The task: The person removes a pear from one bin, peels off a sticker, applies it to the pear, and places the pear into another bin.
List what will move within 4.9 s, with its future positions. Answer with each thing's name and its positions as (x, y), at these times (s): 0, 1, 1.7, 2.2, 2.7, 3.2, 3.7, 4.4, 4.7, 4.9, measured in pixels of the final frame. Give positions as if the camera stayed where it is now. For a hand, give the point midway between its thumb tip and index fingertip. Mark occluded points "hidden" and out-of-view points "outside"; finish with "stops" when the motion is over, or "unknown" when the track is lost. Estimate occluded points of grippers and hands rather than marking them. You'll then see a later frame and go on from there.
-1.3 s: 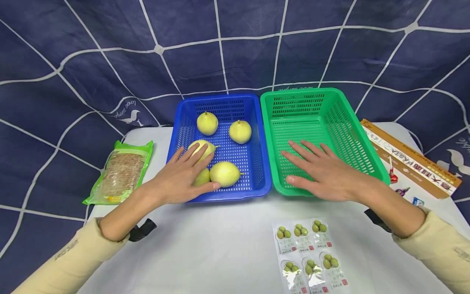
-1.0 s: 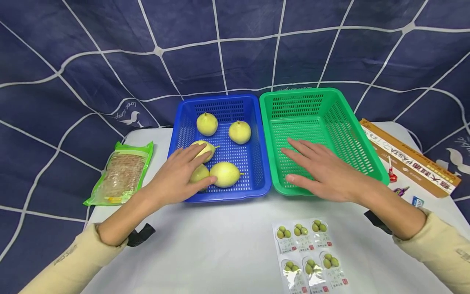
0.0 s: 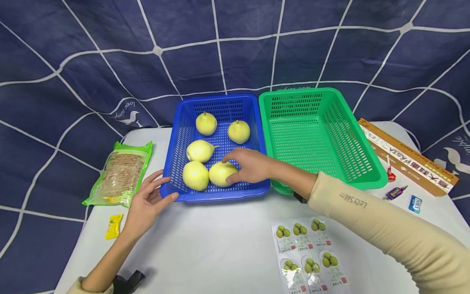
yellow pear: (223, 174) (224, 176) (222, 178) (223, 176) (240, 187) (252, 226) (251, 232) stops
left hand: (168, 188) (168, 190) (168, 190) (168, 190) (168, 190) (168, 190) (168, 189) (164, 201) (200, 222) (225, 231)
right hand: (221, 172) (213, 177) (210, 179) (212, 175) (235, 188) (250, 226) (248, 232) stops

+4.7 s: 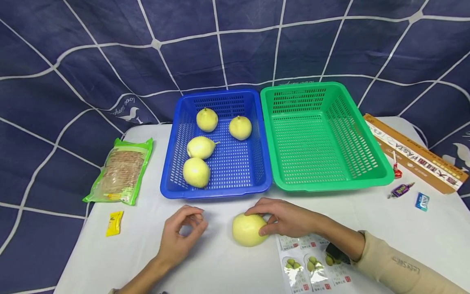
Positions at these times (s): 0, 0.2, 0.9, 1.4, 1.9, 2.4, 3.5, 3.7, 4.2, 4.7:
white sticker with pear picture: (288, 241) (288, 241) (288, 241) (288, 241) (284, 235) (273, 233) (244, 225) (243, 222) (244, 224) (245, 228)
left hand: (200, 220) (225, 229) (235, 230) (235, 228) (235, 228) (235, 227) (234, 221) (233, 221) (237, 224) (238, 228)
right hand: (250, 229) (251, 229) (276, 230) (281, 234) (281, 235) (282, 228) (240, 220) (243, 224) (243, 227) (243, 219)

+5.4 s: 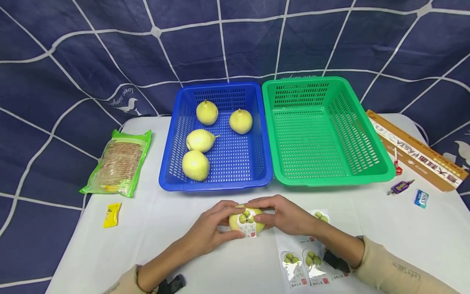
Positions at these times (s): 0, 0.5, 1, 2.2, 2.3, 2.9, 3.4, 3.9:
white sticker with pear picture: (248, 223) (246, 223) (245, 215) (246, 215) (246, 214) (246, 214) (245, 213) (250, 216)
left hand: (242, 226) (237, 222) (234, 216) (238, 217) (238, 217) (238, 215) (237, 212) (244, 216)
right hand: (244, 217) (246, 214) (243, 217) (245, 216) (245, 216) (280, 200) (347, 177) (354, 173)

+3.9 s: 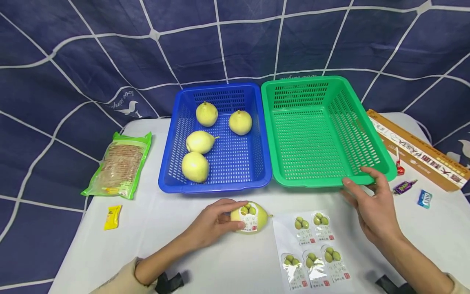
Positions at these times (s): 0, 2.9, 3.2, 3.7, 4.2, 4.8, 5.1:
yellow pear: (249, 217) hidden (291, 121) stops
white sticker with pear picture: (249, 217) hidden (287, 118) stops
right hand: (354, 174) (355, 176) (355, 176) (356, 176) (355, 177) (354, 177) (351, 187)

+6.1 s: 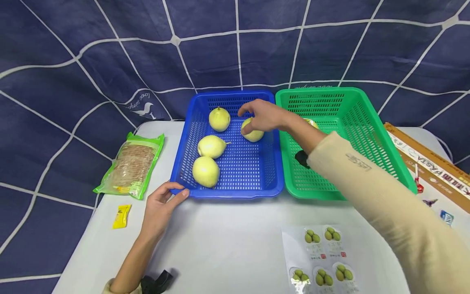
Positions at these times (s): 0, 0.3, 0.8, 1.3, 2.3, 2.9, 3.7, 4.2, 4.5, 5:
yellow pear: (253, 130) (253, 130) (250, 132) (248, 136) (247, 131) (263, 201) (257, 233) (250, 228) stops
left hand: (180, 191) (181, 191) (181, 191) (180, 192) (181, 191) (181, 192) (179, 192) (201, 215) (231, 225) (238, 228)
right hand: (237, 125) (233, 121) (241, 130) (240, 131) (245, 121) (271, 199) (260, 238) (264, 237) (262, 236) (273, 233)

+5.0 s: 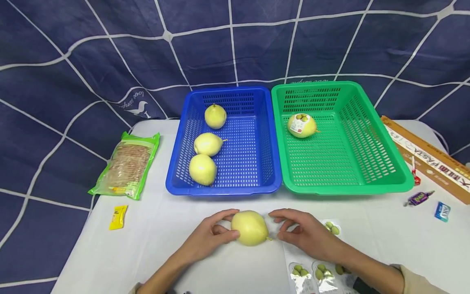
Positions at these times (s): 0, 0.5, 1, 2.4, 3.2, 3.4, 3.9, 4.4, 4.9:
white sticker with pear picture: (311, 237) (311, 237) (311, 237) (312, 238) (301, 238) (275, 238) (250, 233) (254, 228) (254, 223)
left hand: (236, 226) (239, 223) (239, 225) (239, 223) (240, 223) (242, 223) (240, 219) (246, 225) (246, 220)
right hand: (272, 230) (305, 235) (309, 238) (310, 238) (302, 235) (276, 233) (248, 225) (250, 220) (253, 225)

